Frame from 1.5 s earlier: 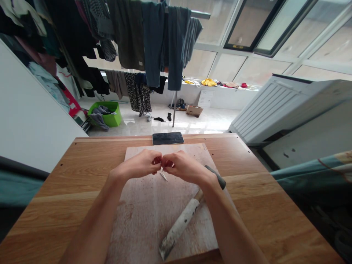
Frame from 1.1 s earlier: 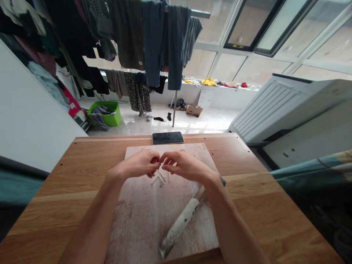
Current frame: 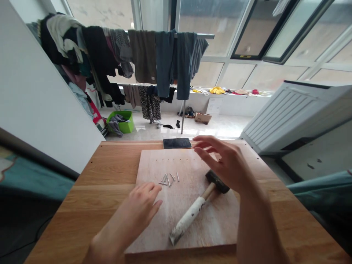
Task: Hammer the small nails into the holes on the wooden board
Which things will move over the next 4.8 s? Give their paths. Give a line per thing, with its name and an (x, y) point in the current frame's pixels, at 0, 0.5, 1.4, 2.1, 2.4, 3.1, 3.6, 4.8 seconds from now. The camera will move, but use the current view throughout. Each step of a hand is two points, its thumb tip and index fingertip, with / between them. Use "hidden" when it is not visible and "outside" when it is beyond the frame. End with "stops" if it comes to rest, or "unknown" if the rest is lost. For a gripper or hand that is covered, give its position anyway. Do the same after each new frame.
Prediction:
hammer with dark head and white handle: (200, 203) (200, 203) (200, 203) (200, 203) (200, 203) (212, 225) (221, 187) (216, 187)
square wooden board: (179, 189) (184, 188) (112, 199) (174, 194) stops
left hand: (159, 198)/(163, 195) (137, 241)/(140, 226) (47, 236)/(48, 224) (127, 239)/(129, 221) (152, 217)/(151, 198) (187, 189)/(192, 181) (170, 191)/(176, 190) (172, 189)/(173, 191)
right hand: (197, 147)/(191, 141) (237, 205)/(236, 193) (159, 236)/(153, 219) (229, 217)/(225, 205) (216, 216)/(211, 200) (205, 201)/(206, 201) (208, 170)/(211, 163) (203, 170)/(199, 165)

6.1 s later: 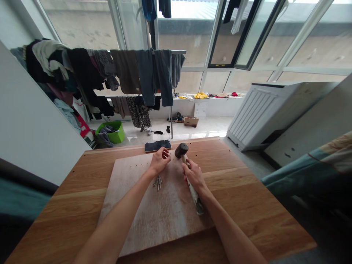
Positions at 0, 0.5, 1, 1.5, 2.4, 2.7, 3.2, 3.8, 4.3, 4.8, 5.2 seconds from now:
hammer with dark head and white handle: (189, 176) (189, 177) (189, 175) (187, 178) (190, 176) (189, 177) (189, 176) (189, 176) (182, 176) (180, 180) (179, 180)
left hand: (170, 157)/(170, 154) (173, 160)/(175, 156) (172, 159)/(175, 157) (172, 159)/(174, 152) (174, 155)/(171, 153) (161, 178)/(163, 176) (160, 176)/(162, 175) (166, 159)/(167, 158) (167, 159)/(166, 159) (165, 160)/(167, 156) (165, 161)/(167, 154)
right hand: (182, 164)/(180, 163) (184, 165)/(181, 164) (183, 163)/(180, 160) (180, 165)/(177, 159) (184, 163)/(181, 160) (183, 164)/(180, 160) (183, 164)/(180, 161) (182, 165)/(180, 159) (174, 164)/(172, 158) (173, 168)/(170, 161) (172, 169)/(169, 160)

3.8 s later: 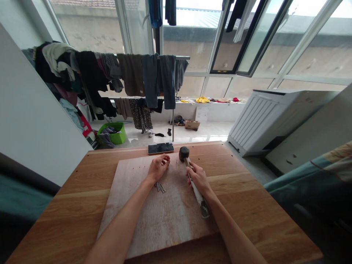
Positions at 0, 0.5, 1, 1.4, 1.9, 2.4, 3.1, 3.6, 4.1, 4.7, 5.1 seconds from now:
hammer with dark head and white handle: (193, 180) (186, 179) (184, 183) stops
left hand: (169, 161)/(170, 160) (171, 162)/(170, 162) (169, 162)/(171, 158) (169, 163)/(171, 157) (168, 163)/(171, 157) (168, 163)/(171, 157) (167, 165)/(169, 162) (161, 192)/(161, 192) (153, 174)/(160, 172) (162, 160)/(165, 159) (164, 161)/(164, 160)
right hand: (186, 167)/(184, 162) (179, 167)/(176, 160) (178, 171)/(174, 163) (176, 172)/(173, 163) (178, 171)/(174, 163) (177, 172)/(173, 163) (178, 171)/(174, 165) (178, 171)/(175, 164) stops

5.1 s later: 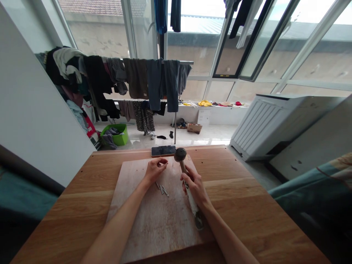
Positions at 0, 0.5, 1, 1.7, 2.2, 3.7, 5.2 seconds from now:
hammer with dark head and white handle: (189, 186) (184, 189) (183, 188) (183, 187) (185, 186) (185, 186) (172, 191)
left hand: (167, 163)/(168, 162) (167, 166)/(169, 161) (167, 165)/(168, 161) (166, 167)/(169, 161) (163, 179)/(166, 176) (160, 165)/(162, 164) (158, 168)/(161, 164)
right hand: (183, 173)/(180, 165) (178, 176)/(172, 169) (177, 176)/(173, 167) (177, 177)/(173, 167) (179, 174)/(176, 165) (179, 173)/(176, 164) (165, 178)/(163, 167)

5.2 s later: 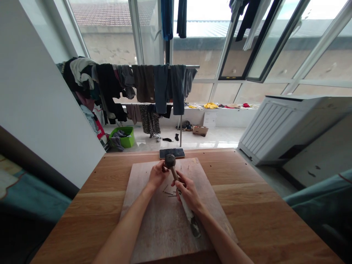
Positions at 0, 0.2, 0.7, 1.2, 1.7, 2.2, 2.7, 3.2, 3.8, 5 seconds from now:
hammer with dark head and white handle: (181, 194) (183, 192) (184, 190) (184, 190) (181, 191) (178, 192) (177, 193) (182, 190) (187, 187) (171, 191)
left hand: (167, 171)/(169, 167) (167, 170)/(169, 167) (162, 191)/(165, 193) (160, 166)/(162, 164) (163, 169)/(164, 167) (162, 169)/(163, 164) (160, 171)/(162, 165) (163, 169)/(162, 163) (177, 196)/(180, 195) (157, 169)/(158, 169)
right hand: (175, 181)/(172, 170) (177, 179)/(174, 168) (178, 178)/(176, 168) (178, 178)/(176, 168) (174, 179)/(172, 168) (170, 181)/(167, 171) (170, 182)/(167, 171) (176, 178)/(173, 166) (182, 174)/(181, 163) (165, 179)/(163, 169)

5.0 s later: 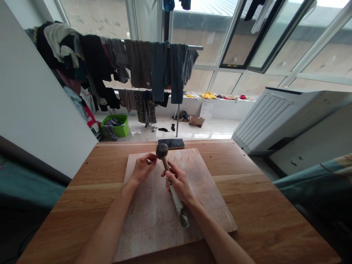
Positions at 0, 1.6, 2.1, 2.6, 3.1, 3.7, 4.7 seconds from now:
hammer with dark head and white handle: (172, 183) (182, 178) (181, 179) (179, 180) (176, 182) (170, 182) (165, 185)
small steel nail: hidden hidden (163, 181) (150, 158) (150, 161) stops
right hand: (165, 170)/(162, 160) (179, 165)/(176, 154) (177, 166)/(174, 154) (175, 167)/(172, 154) (171, 169)/(167, 160) (164, 171)/(160, 161) (158, 175)/(155, 163)

